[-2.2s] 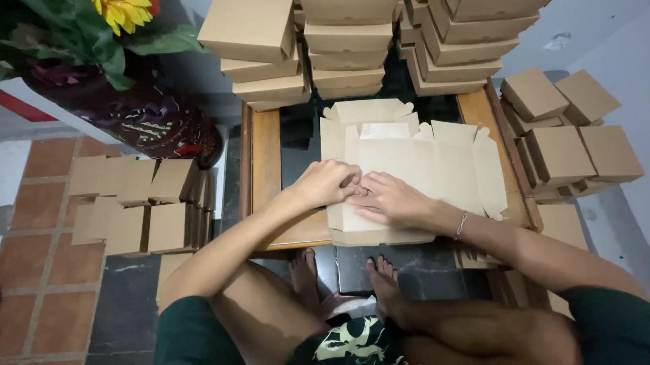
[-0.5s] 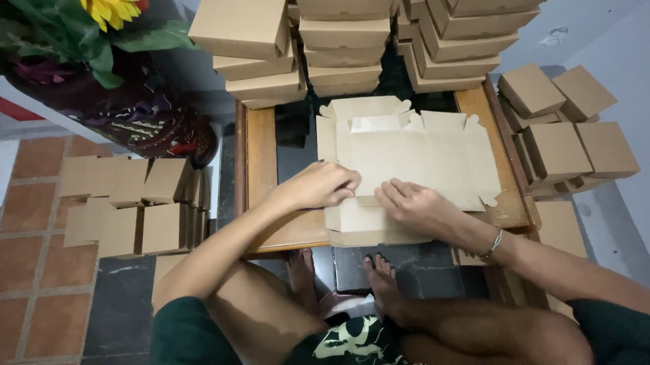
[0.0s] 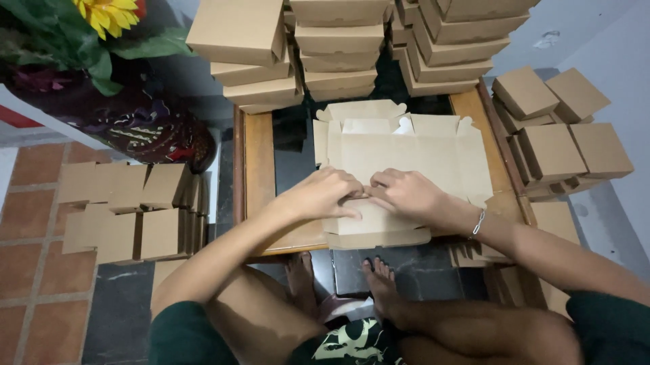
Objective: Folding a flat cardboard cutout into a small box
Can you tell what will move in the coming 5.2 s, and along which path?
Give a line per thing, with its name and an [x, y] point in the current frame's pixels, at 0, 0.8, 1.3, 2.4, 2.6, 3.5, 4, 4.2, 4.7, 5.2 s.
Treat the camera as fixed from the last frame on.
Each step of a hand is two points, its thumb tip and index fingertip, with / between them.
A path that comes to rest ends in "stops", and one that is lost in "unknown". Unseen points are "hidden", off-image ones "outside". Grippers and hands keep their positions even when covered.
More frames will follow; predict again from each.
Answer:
flat cardboard box cutout: [407, 165] [408, 164] [407, 164] [405, 164] [404, 164] [404, 163] [402, 163] [402, 162] [382, 157] [380, 157]
left hand: [355, 220]/[351, 202] [352, 188]/[346, 191] [350, 188]/[351, 178] [347, 208]/[345, 188] [346, 209]/[345, 188] [350, 199]/[347, 185] [355, 194]/[353, 180] [354, 190]/[344, 194] [329, 183]/[319, 191] [364, 207]/[365, 191]
right hand: [372, 202]/[381, 195] [374, 198]/[379, 185] [391, 201]/[394, 183] [354, 200]/[367, 177] [349, 199]/[359, 180] [379, 202]/[389, 173] [406, 221]/[400, 178] [412, 220]/[401, 180] [388, 211]/[373, 175] [381, 204]/[369, 181]

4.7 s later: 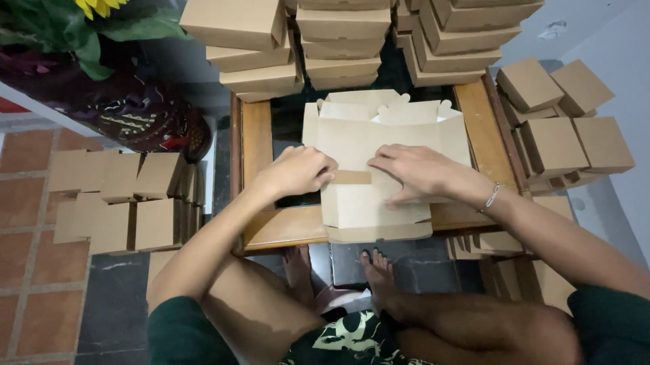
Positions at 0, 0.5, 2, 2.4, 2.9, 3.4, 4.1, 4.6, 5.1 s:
flat cardboard box cutout: [386, 149] [383, 149] [383, 150] [383, 150] [384, 150] [383, 149] [384, 150] [365, 151] [345, 153]
left hand: [331, 176]/[320, 183] [367, 200]/[367, 184] [369, 194]/[379, 182] [369, 190]/[374, 178] [368, 191]/[373, 182] [361, 192]/[358, 187] [354, 185]/[354, 185] [331, 186]/[331, 187] [331, 197]/[331, 179]
right hand: [390, 204]/[376, 168] [384, 197]/[372, 174] [394, 191]/[398, 169] [393, 182]/[399, 166] [382, 184]/[391, 165] [367, 187]/[375, 165] [394, 182]/[403, 161] [380, 190]/[388, 167] [377, 210]/[368, 173]

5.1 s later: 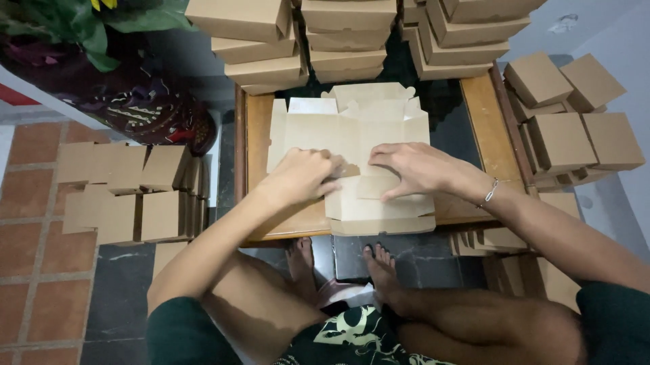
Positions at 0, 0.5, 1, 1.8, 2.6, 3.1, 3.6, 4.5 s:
flat cardboard box cutout: [349, 145] [348, 144] [348, 145] [349, 144] [347, 144] [346, 145] [348, 145] [324, 149]
left hand: [335, 189]/[335, 171] [365, 193]/[362, 183] [366, 171]/[363, 173] [365, 167]/[361, 172] [357, 181]/[358, 169] [354, 179]/[356, 167] [363, 175]/[364, 156] [336, 161]/[333, 161]
right hand: [381, 202]/[372, 165] [382, 199]/[373, 170] [385, 173]/[381, 165] [399, 177]/[399, 154] [366, 180]/[373, 147] [365, 179]/[371, 148] [397, 182]/[403, 150] [383, 207]/[373, 169]

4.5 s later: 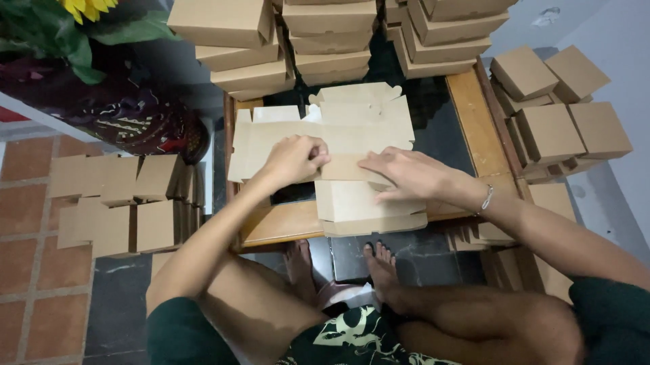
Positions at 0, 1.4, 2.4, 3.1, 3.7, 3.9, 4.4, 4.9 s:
flat cardboard box cutout: [315, 150] [313, 151] [310, 151] [311, 151] [311, 152] [310, 153] [309, 156] [315, 164]
left hand: [327, 162]/[324, 162] [372, 201]/[369, 177] [339, 213]/[350, 181] [340, 198]/[343, 181] [334, 200]/[332, 188] [352, 182]/[351, 185] [310, 144]/[299, 107] [293, 136]/[291, 135]
right hand: [375, 206]/[365, 168] [384, 187]/[382, 160] [360, 183]/[361, 156] [374, 182]/[376, 156] [386, 185]/[389, 158] [370, 196]/[371, 172] [385, 242]/[400, 246] [364, 214]/[369, 209]

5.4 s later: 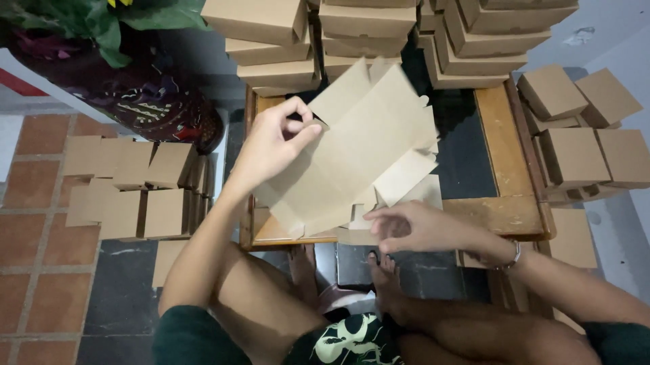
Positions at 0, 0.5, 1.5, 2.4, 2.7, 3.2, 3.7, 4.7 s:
flat cardboard box cutout: [343, 150] [393, 110] [418, 159] stops
left hand: [314, 129]/[309, 127] [301, 131]/[297, 124] [355, 204]/[357, 178] [350, 184]/[348, 187] [354, 183]/[354, 188] [350, 181]/[348, 181] [345, 179]/[347, 169] [341, 180]/[343, 169]
right hand: [375, 252]/[368, 226] [414, 157]/[441, 145] [386, 187]/[378, 164] [372, 197]/[372, 193] [371, 197]/[372, 192] [371, 198]/[365, 187] [372, 197]/[364, 188] [357, 198]/[350, 189]

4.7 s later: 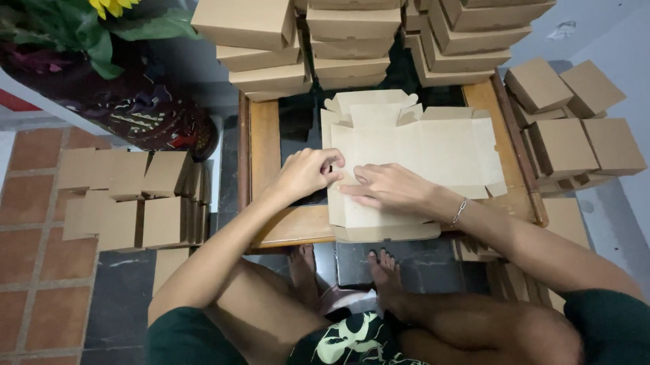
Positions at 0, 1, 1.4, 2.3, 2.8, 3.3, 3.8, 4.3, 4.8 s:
left hand: [337, 179]/[339, 168] [342, 178]/[342, 172] [351, 187]/[350, 177] [349, 201]/[349, 179] [356, 206]/[356, 186] [359, 195]/[356, 189] [359, 185]/[361, 183] [354, 172]/[362, 162] [351, 174]/[357, 157]
right hand: [353, 197]/[347, 189] [364, 197]/[359, 185] [368, 212]/[368, 190] [378, 200]/[368, 173] [373, 210]/[369, 178] [370, 196]/[376, 190] [370, 182]/[375, 185] [381, 181]/[388, 174] [387, 180]/[390, 162]

